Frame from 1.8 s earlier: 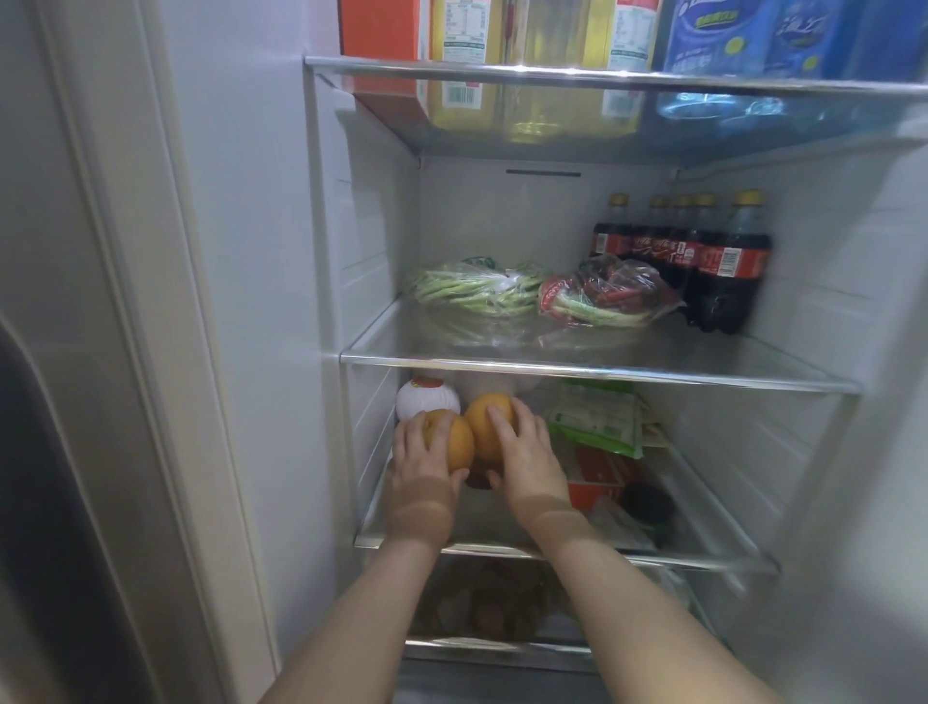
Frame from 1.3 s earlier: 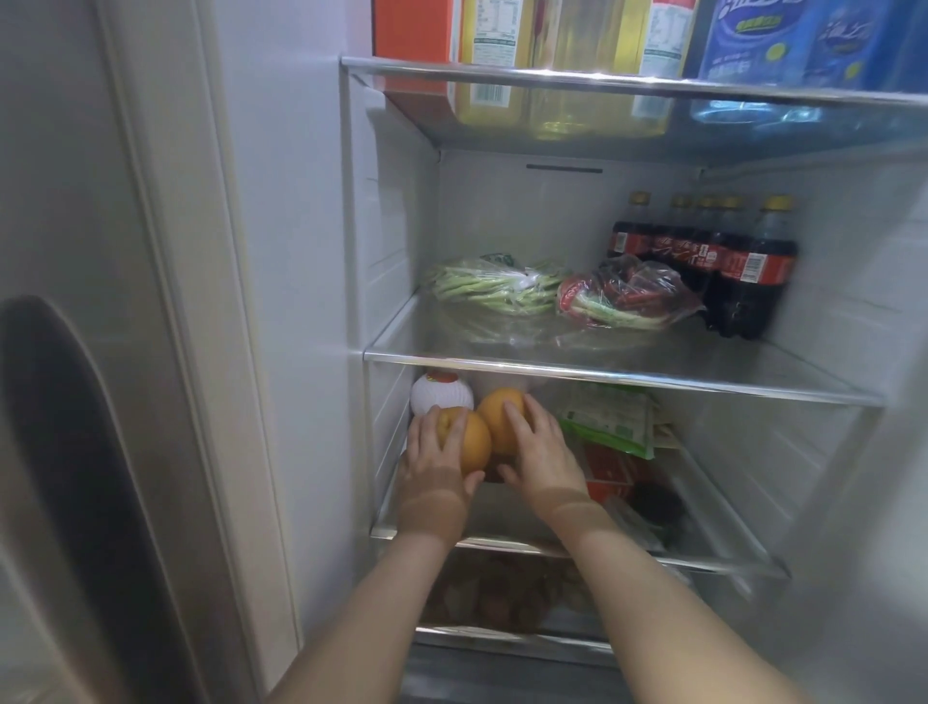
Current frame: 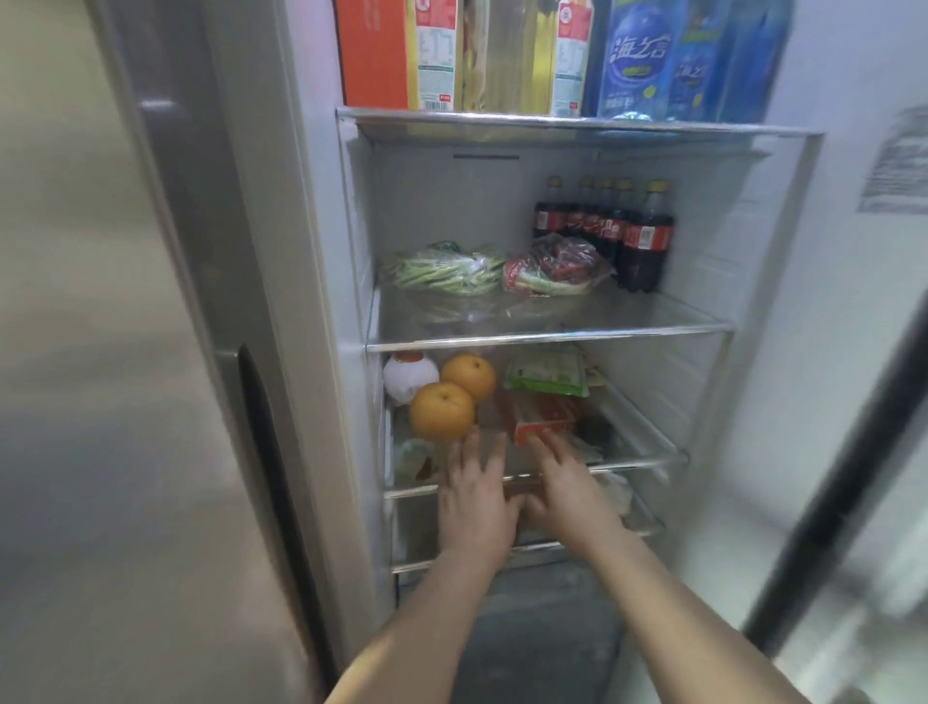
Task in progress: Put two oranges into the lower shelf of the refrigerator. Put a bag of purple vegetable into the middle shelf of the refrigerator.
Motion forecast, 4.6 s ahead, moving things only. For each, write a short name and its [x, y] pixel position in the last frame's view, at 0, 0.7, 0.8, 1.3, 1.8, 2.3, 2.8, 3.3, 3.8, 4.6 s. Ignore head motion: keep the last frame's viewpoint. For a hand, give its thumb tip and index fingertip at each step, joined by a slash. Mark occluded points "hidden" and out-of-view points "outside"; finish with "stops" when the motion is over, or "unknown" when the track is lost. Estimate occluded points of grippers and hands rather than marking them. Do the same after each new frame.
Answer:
left hand: [521, 490]/[499, 427] outside outside outside outside outside outside outside outside outside
right hand: [523, 499]/[531, 432] outside outside outside outside outside outside outside outside outside

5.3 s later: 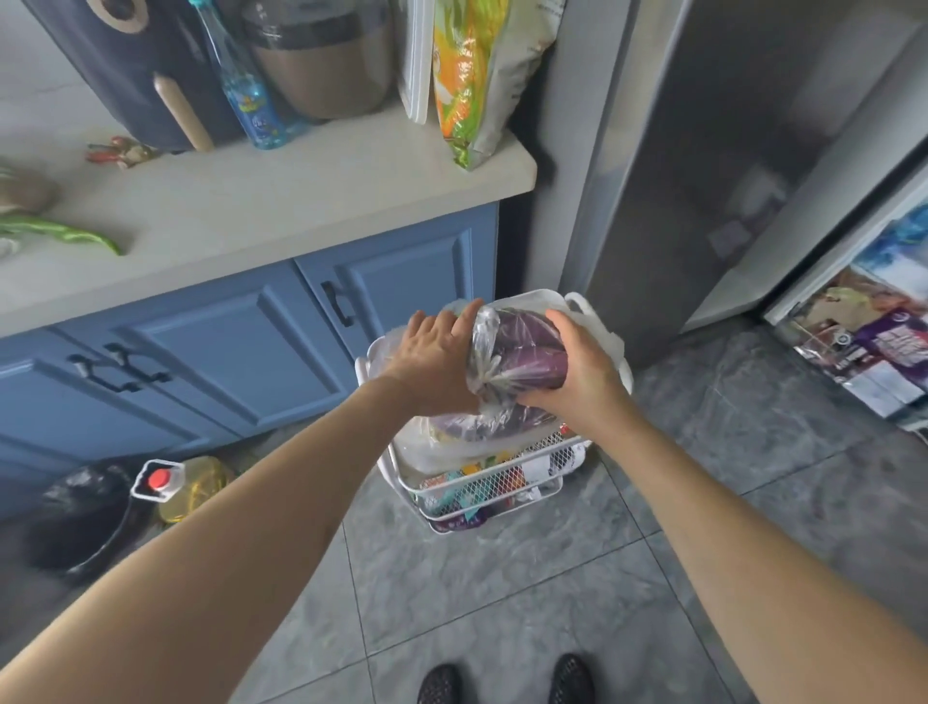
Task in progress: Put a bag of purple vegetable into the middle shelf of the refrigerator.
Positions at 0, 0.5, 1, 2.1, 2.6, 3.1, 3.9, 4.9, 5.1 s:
bag of purple eggplants: [505, 366] [624, 275] outside outside outside outside outside outside outside
left hand: [489, 400]/[478, 289] [587, 311]/[608, 168] outside outside outside outside outside outside outside
right hand: [512, 395]/[544, 311] [644, 310]/[680, 198] outside outside outside outside outside outside outside

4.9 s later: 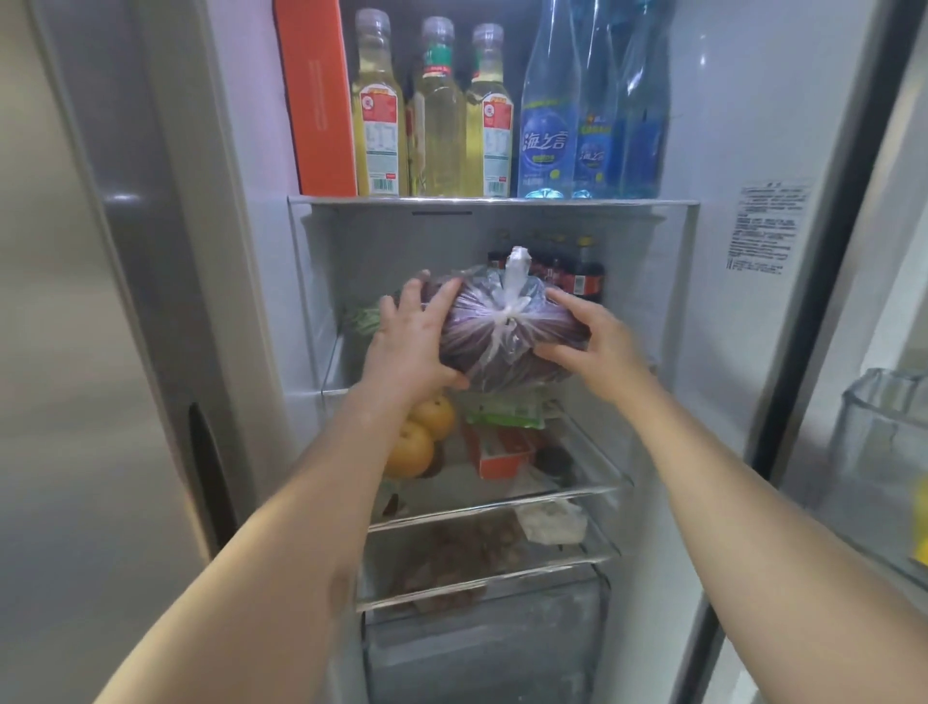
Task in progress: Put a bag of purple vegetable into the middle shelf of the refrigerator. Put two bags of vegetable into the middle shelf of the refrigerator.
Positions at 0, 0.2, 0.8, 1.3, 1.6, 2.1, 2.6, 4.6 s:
bag of purple eggplants: [503, 328] [478, 321] [465, 331] [443, 320] [431, 334] [431, 334] [431, 334] hidden
left hand: [466, 382]/[453, 273] [447, 361]/[429, 273] [454, 335]/[423, 302] [434, 332]/[406, 300] [467, 375]/[440, 327] [481, 622]/[466, 519] outside outside
right hand: [534, 351]/[546, 290] [509, 330]/[519, 285] [478, 343]/[492, 299] [446, 344]/[465, 303] [479, 386]/[508, 333] [522, 631]/[582, 517] outside outside

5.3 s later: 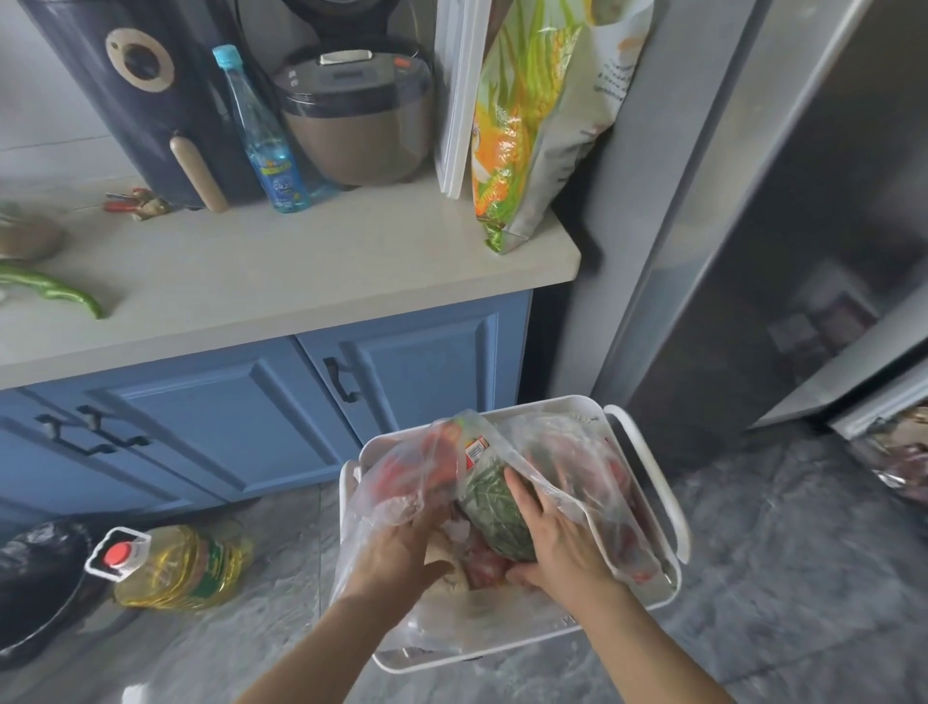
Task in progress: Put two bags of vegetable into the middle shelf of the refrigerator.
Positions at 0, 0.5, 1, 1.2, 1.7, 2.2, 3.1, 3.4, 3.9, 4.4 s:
bag of pale vegetable: [442, 562] [434, 588] [473, 573] [466, 570] [394, 540] [430, 399] hidden hidden hidden outside
bag of green vegetable: [500, 511] [496, 520] [495, 510] [493, 504] [474, 474] [575, 299] hidden hidden outside outside
left hand: [455, 561]/[446, 483] [420, 597]/[432, 549] [460, 576]/[468, 531] [448, 563]/[461, 519] [383, 533]/[396, 483] [392, 345]/[401, 223] unknown
right hand: [502, 580]/[514, 464] [557, 558]/[516, 468] [474, 545]/[474, 516] [503, 590]/[498, 491] [512, 583]/[494, 477] [587, 425]/[634, 272] unknown

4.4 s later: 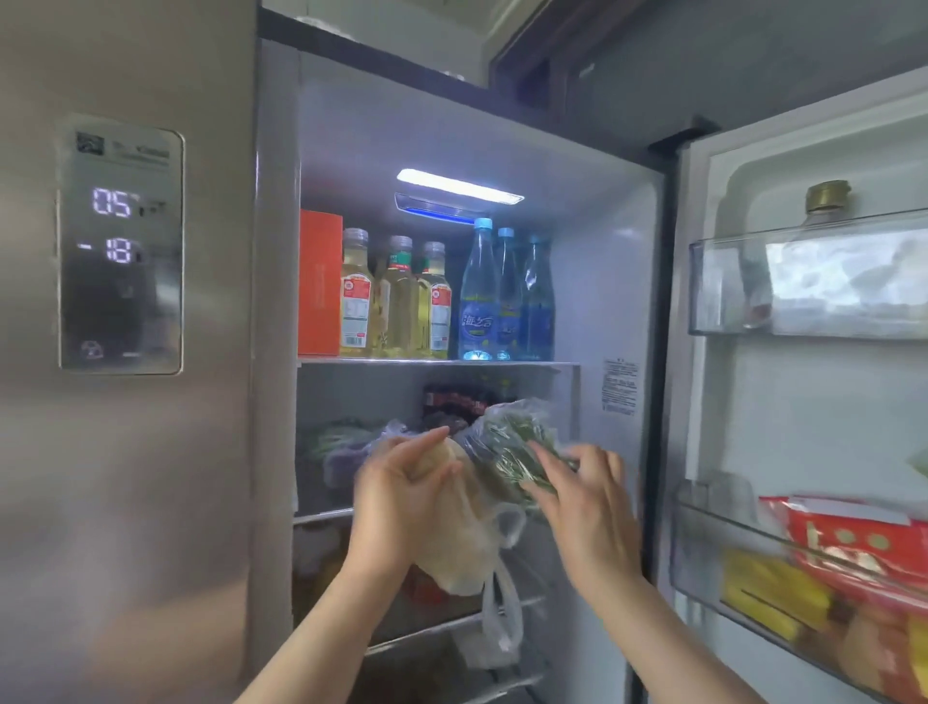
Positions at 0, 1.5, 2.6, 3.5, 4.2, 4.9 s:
bag of pale vegetable: [452, 520] [395, 506] [355, 453] [347, 450] [354, 445] [324, 478]
bag of green vegetable: [516, 450] [469, 444] [477, 425] [474, 434] [476, 425] [471, 449]
left hand: [457, 463]/[448, 427] [374, 471]/[362, 465] [388, 448]/[358, 428] [419, 467]/[381, 428] [421, 480]/[395, 434] [449, 696]/[418, 594]
right hand: [527, 488]/[535, 447] [476, 473]/[488, 448] [463, 463]/[488, 422] [449, 452]/[455, 430] [443, 450]/[460, 423] [471, 675]/[505, 596]

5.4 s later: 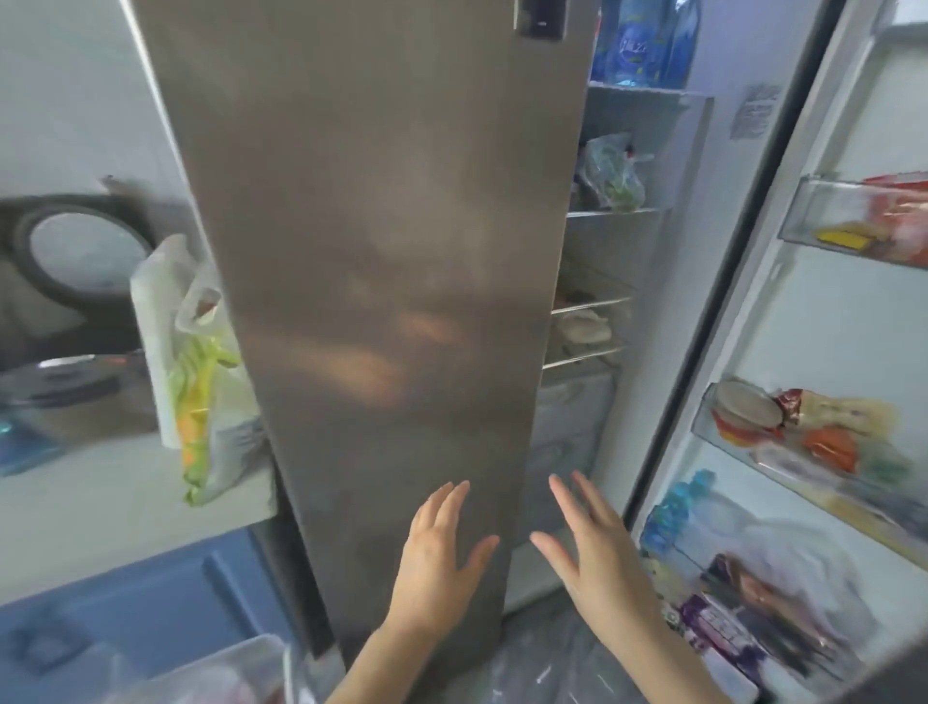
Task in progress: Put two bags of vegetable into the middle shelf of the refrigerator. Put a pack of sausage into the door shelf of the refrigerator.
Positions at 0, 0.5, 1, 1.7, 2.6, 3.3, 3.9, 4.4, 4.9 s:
red pack of sausages: hidden outside outside outside outside outside [720, 488] [855, 389] [901, 437]
left hand: [495, 534]/[465, 478] outside outside outside outside outside [697, 528]/[711, 456] [812, 393]/[840, 362] [869, 434]/[912, 414]
right hand: [535, 532]/[551, 479] outside/[197, 684] outside outside outside outside [830, 550]/[811, 467] [917, 418]/[909, 388] outside

